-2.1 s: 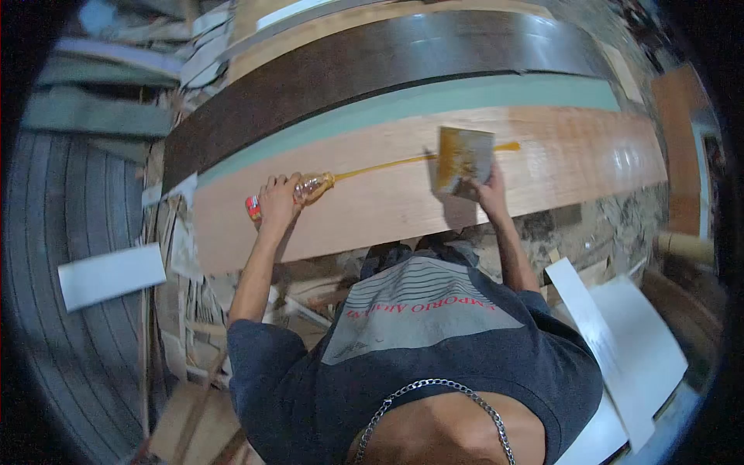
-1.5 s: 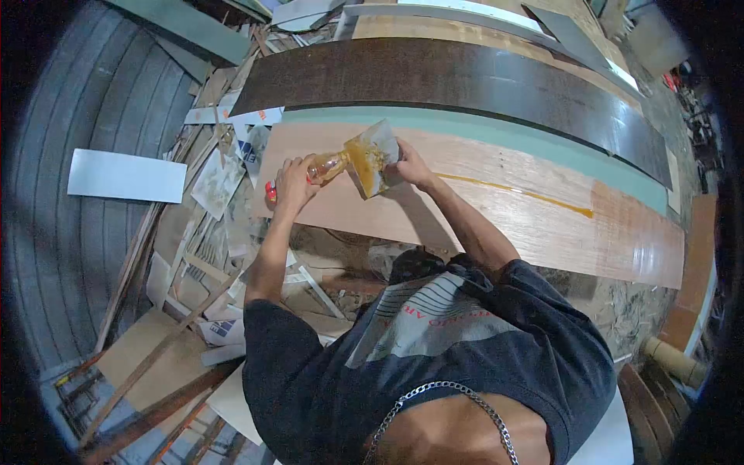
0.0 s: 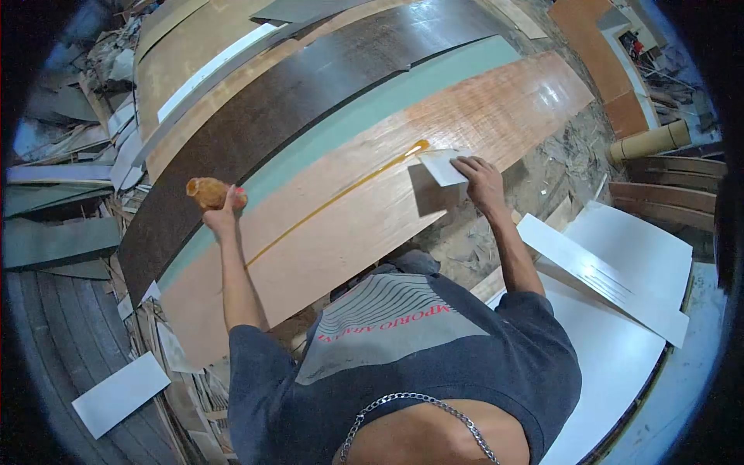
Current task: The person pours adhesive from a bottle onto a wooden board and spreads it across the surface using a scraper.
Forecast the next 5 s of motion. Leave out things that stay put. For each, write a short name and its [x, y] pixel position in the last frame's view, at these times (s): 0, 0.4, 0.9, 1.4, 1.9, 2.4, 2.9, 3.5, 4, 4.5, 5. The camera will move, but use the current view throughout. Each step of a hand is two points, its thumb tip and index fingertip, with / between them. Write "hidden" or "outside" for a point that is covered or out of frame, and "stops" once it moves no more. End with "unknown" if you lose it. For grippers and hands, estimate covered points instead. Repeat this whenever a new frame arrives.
flat white glue scraper: [443, 166] [435, 138] [436, 146] [418, 127] [420, 127] [416, 125] [410, 126] [408, 121] [388, 141] [413, 126] [482, 194]
left hand: [233, 188]/[224, 195] [240, 204]/[216, 224] [319, 158]/[312, 155] [322, 162]/[316, 163] [323, 161]/[318, 161] [322, 162]/[316, 162] [323, 161]/[319, 160] [323, 161]/[317, 162] [324, 160]/[318, 162] [325, 161]/[318, 162] [317, 163]/[315, 160]
right hand: [472, 178]/[455, 160] [450, 145]/[440, 134] [453, 153]/[443, 141] [435, 131]/[429, 123] [437, 128]/[431, 123] [434, 128]/[427, 120] [429, 129]/[421, 120] [423, 126]/[418, 117] [410, 136]/[399, 131] [435, 116]/[426, 115] [505, 196]/[491, 195]

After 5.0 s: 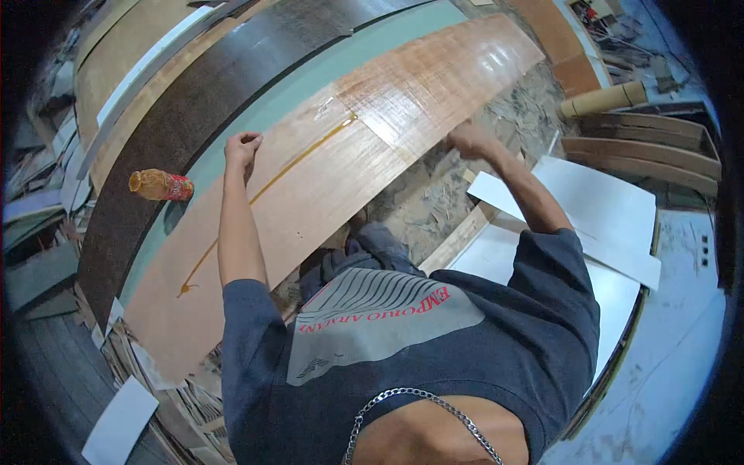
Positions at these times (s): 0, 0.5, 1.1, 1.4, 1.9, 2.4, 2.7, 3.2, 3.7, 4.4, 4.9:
flat white glue scraper: [437, 149] [420, 133] [426, 126] [430, 134] [429, 135] [389, 118] [338, 100] [341, 118] [333, 82] [414, 165] [355, 124]
left hand: [261, 137]/[259, 134] [244, 153]/[242, 151] [243, 153]/[240, 152] [243, 154]/[241, 149] [243, 153]/[241, 150] [244, 152]/[242, 150] [245, 153]/[243, 150] [244, 154]/[242, 150] [244, 154]/[242, 151] [243, 153]/[241, 152] [236, 161]/[235, 160]
right hand: [462, 149]/[447, 149] [450, 152]/[432, 136] [446, 129]/[435, 119] [453, 135]/[442, 127] [450, 127]/[441, 125] [420, 126]/[398, 110] [358, 102]/[347, 88] [359, 118]/[348, 109] [354, 76]/[351, 72] [437, 161]/[425, 158] [387, 138]/[368, 123]

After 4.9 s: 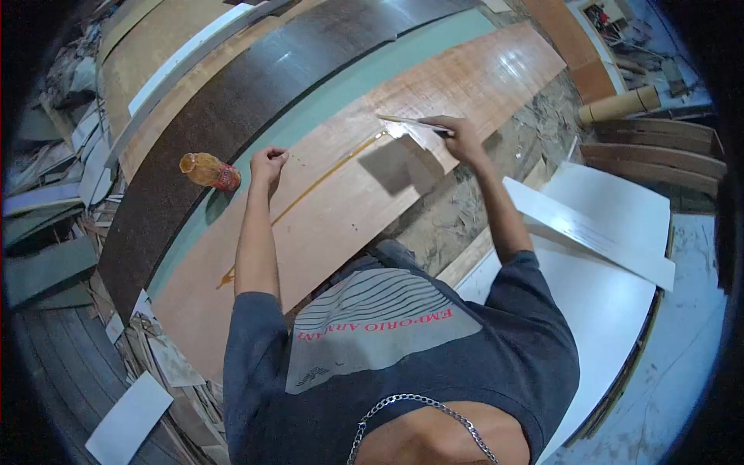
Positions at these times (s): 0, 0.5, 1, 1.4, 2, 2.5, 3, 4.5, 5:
flat white glue scraper: [414, 123] [366, 112] [373, 94] [366, 114] [456, 214] [363, 135] [343, 129] [432, 225] [318, 156]
left hand: [286, 154]/[284, 153] [286, 156]/[285, 152] [287, 155]/[286, 152] [286, 158]/[284, 155] [282, 157]/[282, 153] [271, 171]/[269, 166] [271, 170]/[269, 166] [257, 187]/[256, 175] [201, 234]/[194, 229]
right hand: [442, 138]/[425, 123] [383, 113]/[375, 103] [391, 94]/[386, 89] [387, 107]/[384, 104] [479, 208]/[466, 203] [390, 140]/[373, 127] [360, 130]/[352, 121] [454, 227]/[444, 223] [341, 151]/[327, 144]

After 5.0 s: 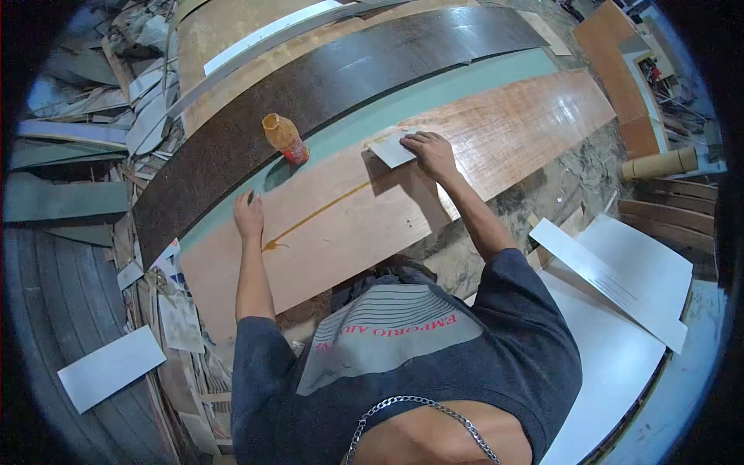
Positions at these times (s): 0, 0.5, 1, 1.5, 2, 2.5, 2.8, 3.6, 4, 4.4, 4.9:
flat white glue scraper: [393, 149] [388, 149] [396, 130] [414, 178] [450, 253] [363, 166] [357, 161] [356, 152] [400, 217] [434, 260] [330, 179]
left hand: [258, 196]/[251, 190] [256, 198]/[250, 190] [256, 200]/[249, 193] [255, 202]/[250, 196] [226, 227]/[215, 217] [209, 242]/[184, 250] [208, 242]/[185, 249] [208, 242]/[187, 249] [210, 242]/[187, 248] [199, 256]/[176, 264] [198, 257]/[177, 266]
right hand: [414, 148]/[404, 140] [399, 151]/[399, 144] [414, 131]/[411, 128] [444, 175]/[431, 174] [471, 266]/[458, 251] [383, 169]/[373, 157] [371, 164]/[366, 154] [376, 155]/[373, 148] [434, 211]/[419, 209] [455, 275]/[444, 263] [347, 180]/[340, 171]

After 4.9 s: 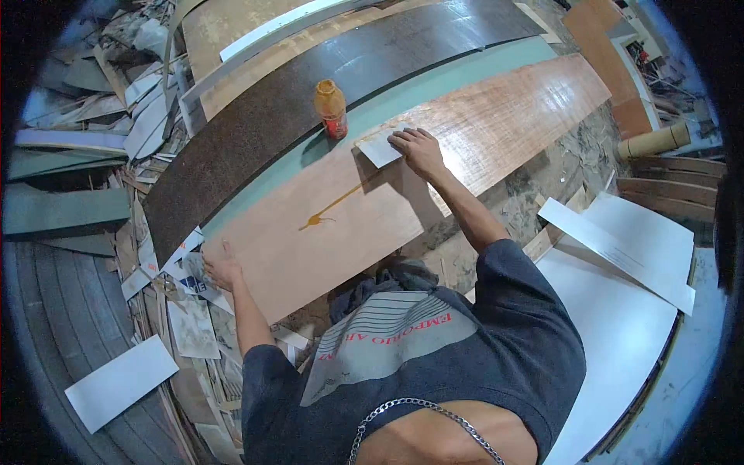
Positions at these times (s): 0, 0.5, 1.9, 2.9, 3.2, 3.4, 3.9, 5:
flat white glue scraper: [381, 145] [383, 174] [342, 186] [411, 182] [452, 250] [438, 239] [350, 168] [358, 146]
right hand: [398, 146]/[390, 138] [400, 169]/[390, 162] [360, 183]/[350, 178] [444, 175]/[429, 174] [481, 245]/[470, 241] [456, 255]/[449, 243] [363, 170]/[359, 160] [381, 146]/[373, 137]

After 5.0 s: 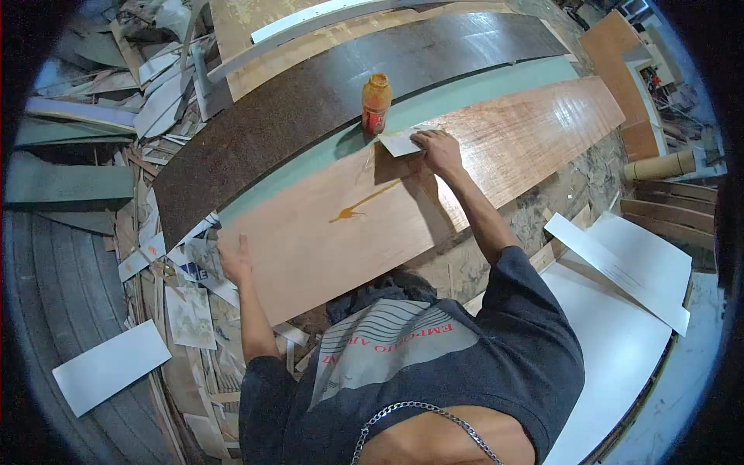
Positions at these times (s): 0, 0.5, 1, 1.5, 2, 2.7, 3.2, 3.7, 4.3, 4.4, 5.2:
flat white glue scraper: [400, 143] [393, 150] [347, 190] [392, 154] [456, 245] [365, 178] [346, 202] [379, 152] [406, 224] [421, 249] [335, 185]
left hand: [244, 234]/[220, 238] [243, 234]/[220, 239] [243, 234]/[220, 239] [245, 237]/[221, 242] [245, 239]/[222, 240] [242, 239]/[221, 238] [242, 238]/[220, 239] [242, 237]/[222, 239] [244, 237]/[225, 238] [242, 239]/[225, 240] [236, 228]/[216, 224]
right hand: [423, 146]/[415, 136] [411, 156]/[405, 148] [372, 186]/[362, 177] [414, 155]/[409, 150] [479, 248]/[467, 240] [379, 180]/[376, 169] [363, 205]/[356, 196] [396, 157]/[394, 151] [433, 218]/[425, 215] [450, 242]/[438, 241] [351, 188]/[344, 176]

